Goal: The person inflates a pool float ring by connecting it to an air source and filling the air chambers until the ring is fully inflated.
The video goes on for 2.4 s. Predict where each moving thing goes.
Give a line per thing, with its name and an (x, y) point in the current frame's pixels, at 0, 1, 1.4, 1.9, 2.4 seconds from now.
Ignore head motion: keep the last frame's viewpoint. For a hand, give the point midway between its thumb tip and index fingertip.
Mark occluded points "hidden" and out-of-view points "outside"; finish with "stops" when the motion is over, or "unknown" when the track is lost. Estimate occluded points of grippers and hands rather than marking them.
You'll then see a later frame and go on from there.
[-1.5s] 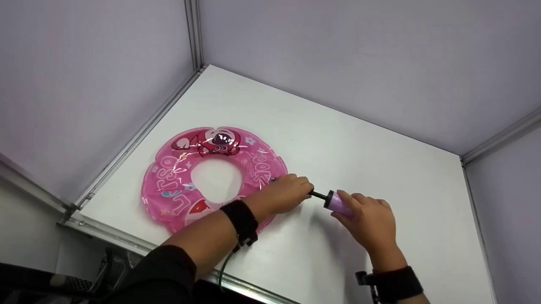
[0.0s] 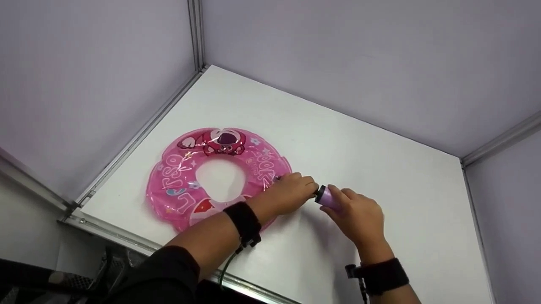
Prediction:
purple hand air pump with black nozzle: (330, 198) (341, 208) (328, 202) (375, 229) (329, 205)
right hand: (325, 198) (334, 204) (325, 201) (366, 224) (326, 205)

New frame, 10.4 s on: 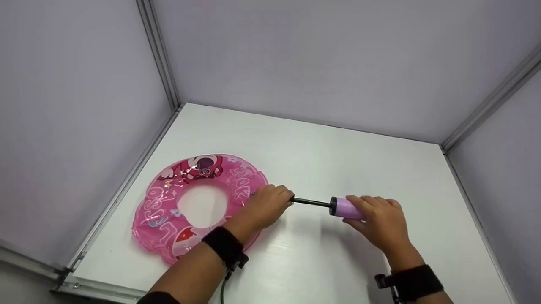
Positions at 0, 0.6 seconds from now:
purple hand air pump with black nozzle: (343, 208) (317, 202)
right hand: (344, 207) (319, 202)

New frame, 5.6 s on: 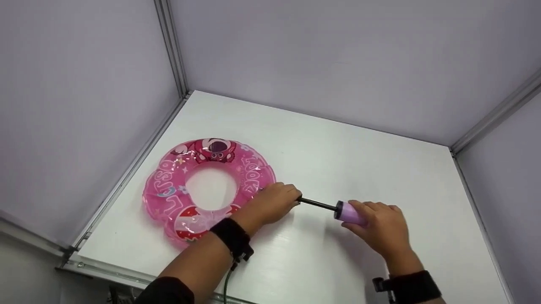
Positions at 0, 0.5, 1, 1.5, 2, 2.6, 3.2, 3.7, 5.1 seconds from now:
purple hand air pump with black nozzle: (347, 212) (313, 206) (333, 209) (321, 207) (316, 207) (334, 210) (312, 204) (344, 209) (344, 213)
right hand: (344, 211) (309, 206) (331, 208) (316, 207) (311, 207) (331, 208) (306, 203) (338, 208) (337, 212)

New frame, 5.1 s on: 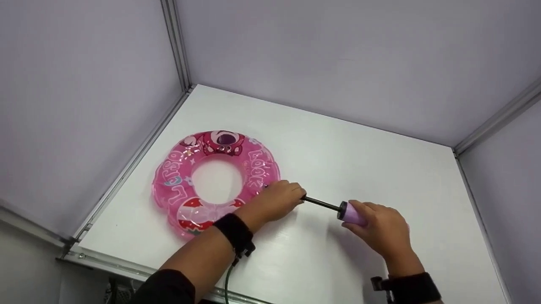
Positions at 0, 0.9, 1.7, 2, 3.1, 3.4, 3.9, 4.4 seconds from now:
purple hand air pump with black nozzle: (352, 214) (320, 201) (361, 217) (327, 207) (318, 211) (317, 210) (318, 205) (316, 199)
left hand: (303, 199) (303, 197) (303, 200) (302, 201) (282, 188) (265, 179) (268, 185) (265, 189)
right hand: (345, 211) (311, 200) (351, 215) (320, 206) (308, 207) (307, 207) (308, 202) (306, 197)

